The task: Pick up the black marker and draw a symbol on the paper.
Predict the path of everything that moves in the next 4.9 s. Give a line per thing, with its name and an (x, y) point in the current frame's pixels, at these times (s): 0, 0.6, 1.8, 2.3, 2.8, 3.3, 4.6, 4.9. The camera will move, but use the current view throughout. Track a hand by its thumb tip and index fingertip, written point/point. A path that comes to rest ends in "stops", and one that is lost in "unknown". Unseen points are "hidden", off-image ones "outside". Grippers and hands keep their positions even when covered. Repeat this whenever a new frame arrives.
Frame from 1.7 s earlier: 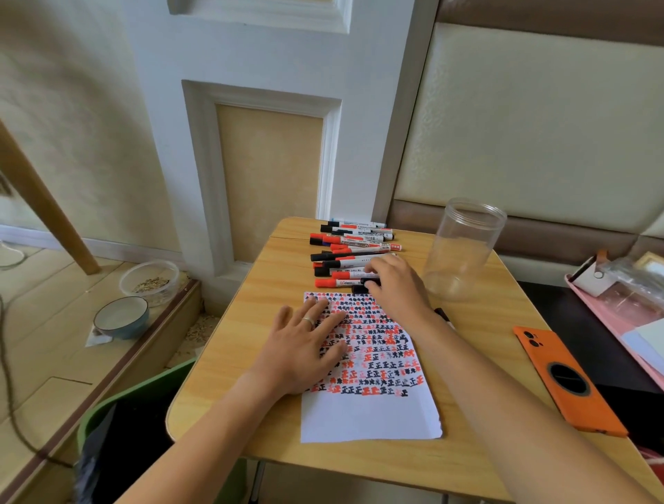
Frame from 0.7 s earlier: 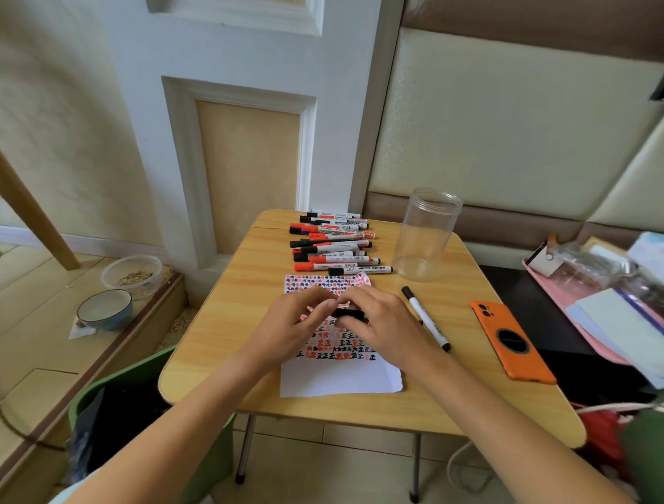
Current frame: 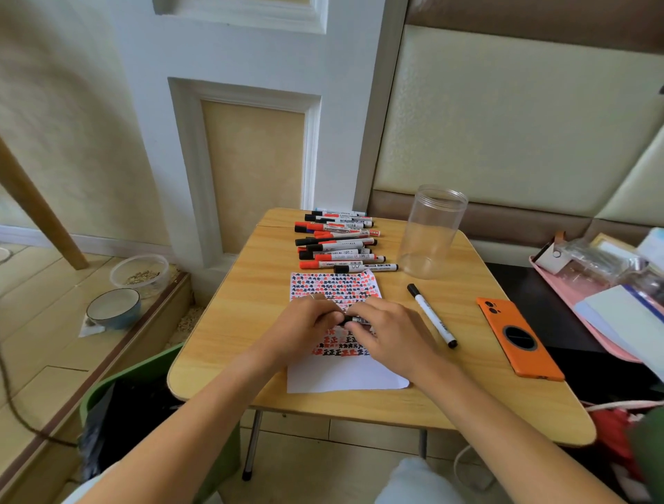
slim black marker: (361, 322) (384, 309) (425, 334) (424, 336) (425, 336) (429, 334) (423, 333) (424, 335)
slim black marker cap: (345, 318) (325, 315) hidden hidden hidden (303, 307) stops
left hand: (339, 311)/(343, 320) (332, 315)/(331, 311) (372, 330)/(360, 297) (371, 330)/(361, 295) (360, 339)/(367, 311) (369, 355)/(374, 317) (370, 357)/(380, 321) (369, 357)/(382, 324)
right hand: (349, 320)/(347, 314) (382, 309)/(369, 294) (391, 335)/(402, 341) stops

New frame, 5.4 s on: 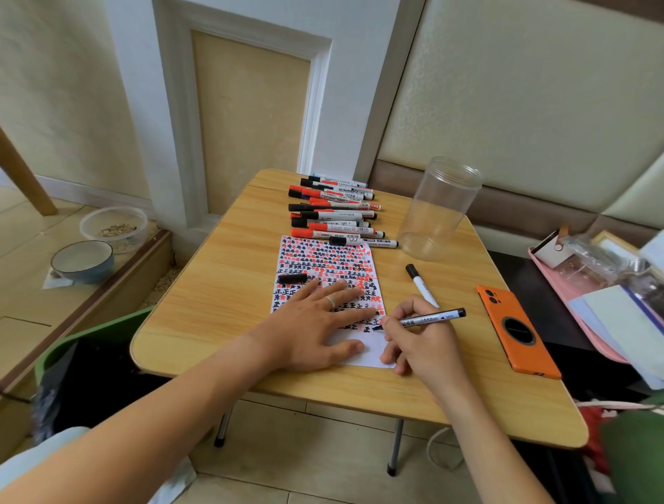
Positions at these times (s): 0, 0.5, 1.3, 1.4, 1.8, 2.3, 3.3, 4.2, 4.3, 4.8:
slim black marker: (421, 319) (419, 321) (430, 322) (429, 323) (427, 328) (411, 330) (406, 323) (425, 291) (429, 294) (442, 300)
slim black marker cap: (293, 279) (293, 279) (296, 282) (301, 279) (348, 312) (358, 315) (350, 310) (395, 269) (402, 274) (416, 279)
left hand: (362, 341)/(376, 304) (363, 341)/(377, 303) (294, 281)/(300, 270) (299, 280)/(308, 269) (348, 315)/(359, 305) (361, 321)/(370, 310) (374, 320)/(368, 314) (332, 293)/(333, 261) (328, 294)/(327, 266) (325, 294)/(326, 268)
right hand: (385, 318)/(395, 324) (385, 320)/(393, 327) (390, 317)/(400, 325) (387, 315)/(397, 321) (381, 321)/(388, 317) (392, 310)/(379, 314) (381, 321)/(382, 320) (419, 304)/(422, 298) (423, 308)/(429, 301) (432, 309)/(436, 304)

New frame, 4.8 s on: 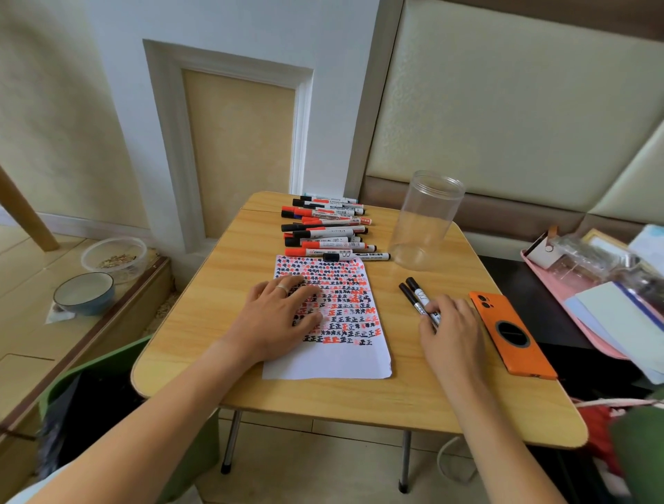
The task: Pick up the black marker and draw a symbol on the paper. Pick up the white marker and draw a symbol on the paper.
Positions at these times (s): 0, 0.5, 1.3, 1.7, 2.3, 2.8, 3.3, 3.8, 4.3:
white marker with black ends: (357, 257) (357, 257) (350, 252) (342, 286) (372, 315) (363, 314) (376, 316) (405, 301) (424, 295)
wide black marker cap: (331, 257) (331, 257) (331, 252) (314, 282) hidden hidden (326, 296) (319, 302) (308, 285)
left hand: (319, 310)/(319, 285) (320, 311)/(319, 286) (320, 310)/(320, 284) (316, 282)/(313, 255) (336, 303)/(324, 321) (339, 303)/(323, 318) (328, 299)/(323, 307) (332, 304)/(328, 287) (368, 339)/(369, 300)
right hand: (426, 318)/(430, 312) (411, 295)/(413, 289) (359, 250)/(354, 246) (353, 293)/(351, 285) (341, 314)/(344, 311) (334, 317)/(342, 314) (357, 305)/(368, 311) (389, 297)/(385, 294) (394, 293)/(393, 298)

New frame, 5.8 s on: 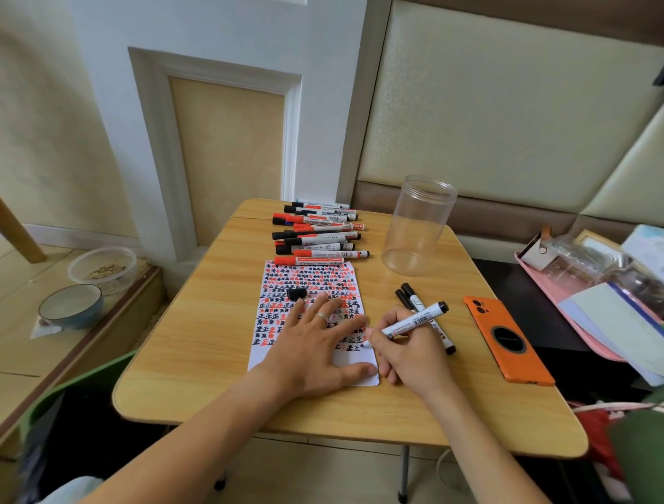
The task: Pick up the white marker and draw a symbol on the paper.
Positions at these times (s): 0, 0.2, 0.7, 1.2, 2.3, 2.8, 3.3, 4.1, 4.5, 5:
white marker with black ends: (407, 324) (406, 324) (410, 324) (410, 324) (410, 324) (408, 326) (405, 329) (392, 332) (371, 326) (362, 333)
wide black marker cap: (297, 294) (297, 294) (297, 294) (297, 294) (297, 294) (297, 294) (301, 309) (338, 329) (322, 321) (316, 323)
left hand: (372, 364)/(365, 310) (372, 365)/(365, 311) (375, 374)/(366, 310) (376, 374)/(367, 311) (374, 373)/(366, 310) (373, 356)/(345, 311) (305, 310)/(311, 299) (347, 334)/(351, 325) (344, 329)/(341, 320) (344, 330)/(346, 325)
right hand: (368, 328)/(381, 337) (368, 328)/(381, 337) (370, 328)/(382, 336) (371, 328)/(382, 337) (373, 329)/(381, 337) (365, 326)/(377, 334) (364, 328)/(373, 331) (367, 329)/(371, 327) (382, 316)/(384, 321) (357, 340)/(363, 330)

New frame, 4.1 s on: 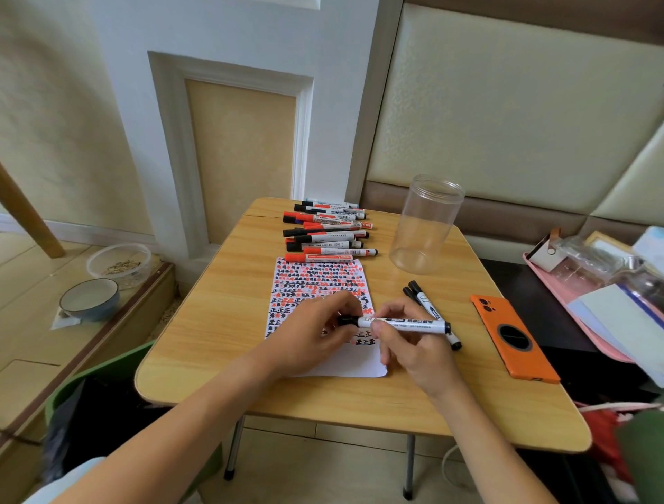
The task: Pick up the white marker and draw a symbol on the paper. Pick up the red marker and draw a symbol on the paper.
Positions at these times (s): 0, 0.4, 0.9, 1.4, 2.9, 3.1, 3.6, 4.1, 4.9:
white marker with black ends: (399, 325) (379, 320) (370, 326) (371, 328) (419, 310) (417, 309) stops
red marker with white barrel: (320, 258) (320, 258) (320, 258) (320, 258) (320, 258) (320, 258) (309, 256) (312, 244) (365, 331)
wide black marker cap: (348, 321) (332, 313) (326, 315) (328, 317) (402, 293) stops
red marker cap: (296, 258) (296, 258) (296, 258) (296, 258) (296, 258) (296, 258) (289, 257) (299, 241) (347, 326)
left hand: (355, 328)/(359, 319) (353, 322)/(350, 314) (353, 324)/(355, 319) (349, 324)/(350, 320) (317, 310)/(320, 292) (311, 294)/(314, 274) (300, 291)/(302, 269) (299, 286)/(303, 272) (344, 323)/(346, 320)
right hand: (375, 322)/(379, 321) (390, 310)/(391, 315) (365, 333)/(372, 324) (364, 334)/(370, 331) (420, 316)/(430, 312) (391, 283)/(394, 281) (297, 250)/(294, 244) (308, 245)/(309, 237) (342, 332)/(351, 320)

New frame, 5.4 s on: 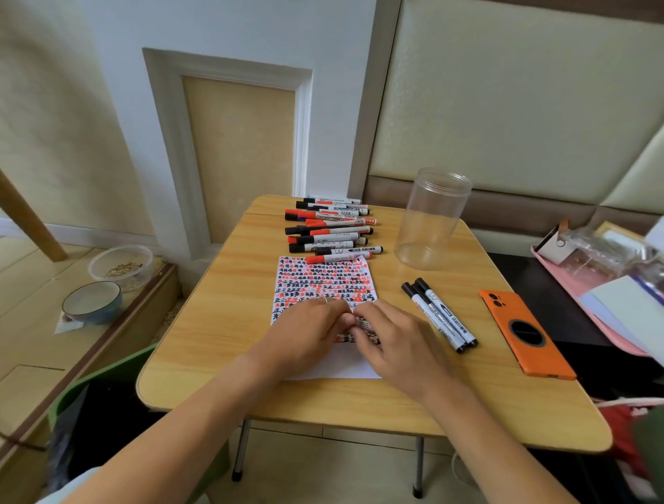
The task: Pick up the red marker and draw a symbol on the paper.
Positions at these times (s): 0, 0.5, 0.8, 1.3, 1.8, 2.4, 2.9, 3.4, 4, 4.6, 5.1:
red marker with white barrel: (371, 331) (371, 325) (377, 323) (411, 295) (419, 292) (435, 315) (432, 322) stops
left hand: (354, 311)/(342, 328) (359, 307)/(346, 323) (361, 308)/(348, 323) (343, 316)/(339, 306) (380, 335)/(375, 302) (389, 349)/(385, 302) (393, 359)/(385, 302) stops
right hand: (356, 326)/(358, 320) (352, 323)/(363, 320) (354, 325)/(367, 318) (401, 296)/(393, 294) (398, 297)/(395, 286) (400, 310)/(407, 316) (396, 320)/(408, 328) stops

